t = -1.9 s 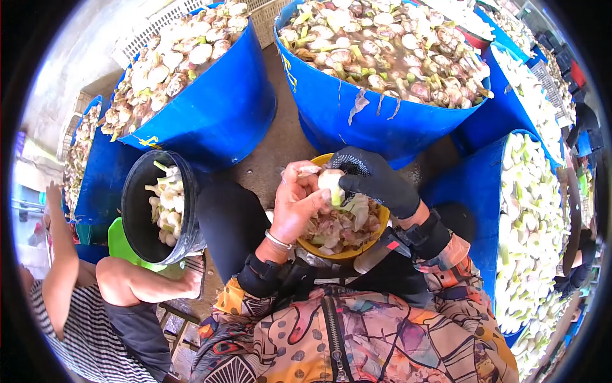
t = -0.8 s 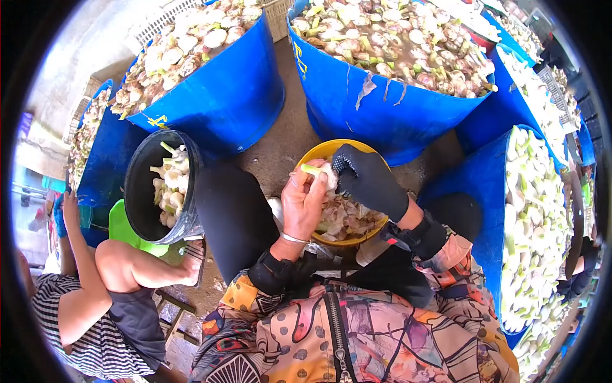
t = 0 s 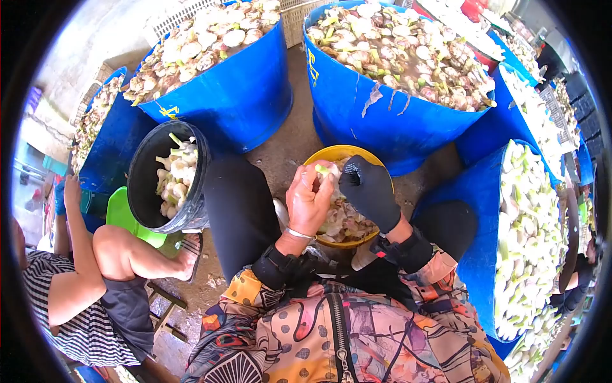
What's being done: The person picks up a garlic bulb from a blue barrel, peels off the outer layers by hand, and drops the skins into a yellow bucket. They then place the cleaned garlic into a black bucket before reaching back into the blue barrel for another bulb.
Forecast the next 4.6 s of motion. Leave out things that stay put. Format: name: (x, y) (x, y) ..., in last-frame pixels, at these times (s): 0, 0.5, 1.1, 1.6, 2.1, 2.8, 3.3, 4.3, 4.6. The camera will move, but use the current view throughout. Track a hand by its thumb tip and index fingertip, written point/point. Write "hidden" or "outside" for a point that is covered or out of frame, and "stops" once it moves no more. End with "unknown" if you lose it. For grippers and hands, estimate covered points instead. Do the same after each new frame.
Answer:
white garlic bulb with green stem: (327, 172) (324, 174) (332, 180) (322, 177) (230, 140) hidden hidden hidden hidden
purple-tinged garlic bulb: hidden hidden hidden hidden hidden hidden (346, 111) (328, 185) (332, 192)
left hand: (330, 176)/(326, 165) (326, 178)/(326, 170) (328, 180)/(330, 171) (308, 181)/(312, 170) (216, 148)/(218, 142) (308, 134)/(309, 132) (342, 166)/(325, 125) (337, 193)/(334, 171) (316, 183)/(339, 187)
right hand: (343, 174)/(349, 172) (337, 184)/(344, 181) (347, 178)/(352, 178) (360, 182)/(358, 178) (395, 85)/(394, 73) (367, 67)/(363, 50) (362, 97)/(359, 94) (349, 190)/(338, 180) (354, 190)/(344, 182)

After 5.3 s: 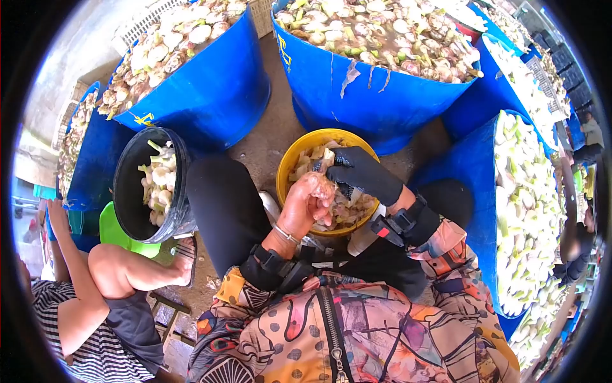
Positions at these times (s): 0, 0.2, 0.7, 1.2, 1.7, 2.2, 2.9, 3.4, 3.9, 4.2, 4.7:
purple-tinged garlic bulb: (319, 186) (322, 192) (323, 201) (322, 205) (319, 195) (320, 195) (324, 193) (327, 201) (330, 201) (333, 191) (306, 169)
left hand: (314, 176)/(321, 194) (308, 182)/(320, 199) (303, 193)/(339, 199) (300, 187)/(343, 211) (299, 181)/(339, 196) (302, 181)/(337, 193) (327, 195)/(330, 188) (331, 209)/(322, 188) (338, 215)/(336, 200) (340, 205)/(344, 180) (309, 190)/(314, 158)
right hand: (329, 176)/(321, 166) (332, 177)/(323, 169) (343, 187)/(331, 180) (341, 184)/(328, 173) (336, 174)/(327, 168) (341, 165)/(330, 167) (346, 180)/(339, 173) (337, 191)/(331, 186) (332, 179)/(326, 175) (340, 146)/(334, 146) (353, 155)/(344, 147)

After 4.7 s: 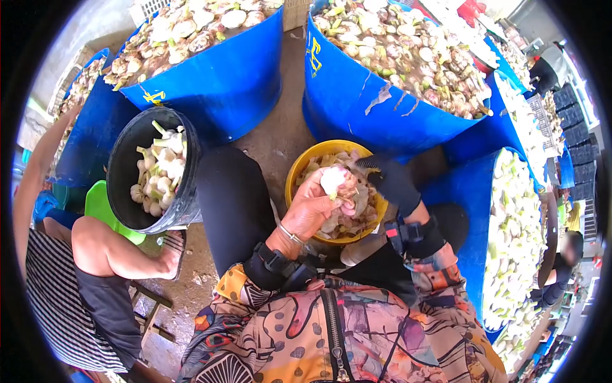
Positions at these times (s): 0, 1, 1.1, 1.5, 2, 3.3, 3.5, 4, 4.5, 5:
purple-tinged garlic bulb: (337, 181) (338, 183) (339, 185) (345, 188) (343, 192) (347, 198) (349, 200) (351, 189) (352, 192) (346, 195)
left hand: (339, 201)/(344, 171) (344, 197)/(345, 175) (346, 199)/(345, 178) (349, 202)/(353, 181) (346, 208)/(352, 187) (347, 204)/(354, 202) (349, 201)/(355, 199) (340, 196)/(348, 184) (344, 196)/(353, 191) (342, 198)/(349, 186)
right hand: (372, 171)/(365, 162) (367, 183)/(365, 173) (362, 187)/(362, 179) (368, 182)/(368, 176) (362, 192)/(357, 181) (356, 195)/(347, 182) (360, 194)/(351, 188) (369, 181)/(361, 178) stops

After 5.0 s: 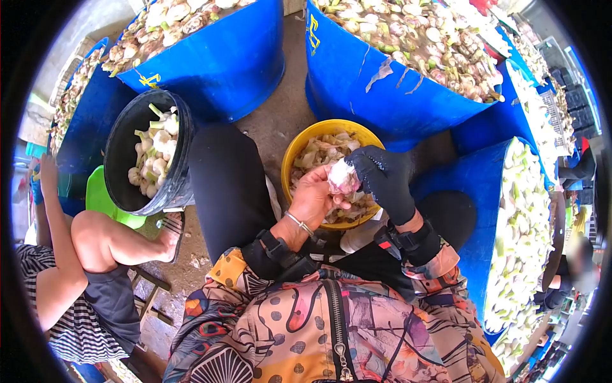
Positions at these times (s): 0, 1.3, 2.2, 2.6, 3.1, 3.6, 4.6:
purple-tinged garlic bulb: (342, 176) (358, 153) (355, 156) (366, 150) (191, 116) (144, 187) (144, 187)
left hand: (338, 179)/(345, 167) (345, 169)/(344, 172) (330, 166)/(333, 167) (335, 176)/(332, 180) (344, 189)/(347, 189) (354, 188)/(354, 190) (347, 160)/(349, 152)
right hand: (361, 160)/(355, 159) (393, 135)/(381, 138) (372, 140)/(362, 144) (370, 141)/(365, 139) (162, 75)/(160, 63) (406, 59)/(394, 51) (411, 37)/(418, 19)

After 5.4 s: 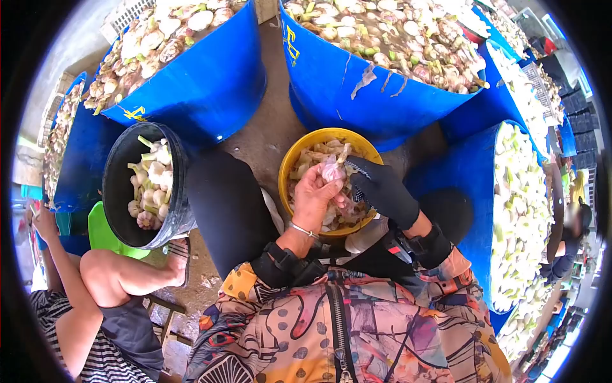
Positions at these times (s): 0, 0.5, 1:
pinkish garlic bulb with long stem: (332, 171) (332, 174) (341, 185)
left hand: (340, 181)/(333, 164) (340, 183)/(328, 164) (338, 186)/(344, 183)
right hand: (355, 179)/(350, 165) (348, 178)/(342, 171) (364, 187)/(354, 177)

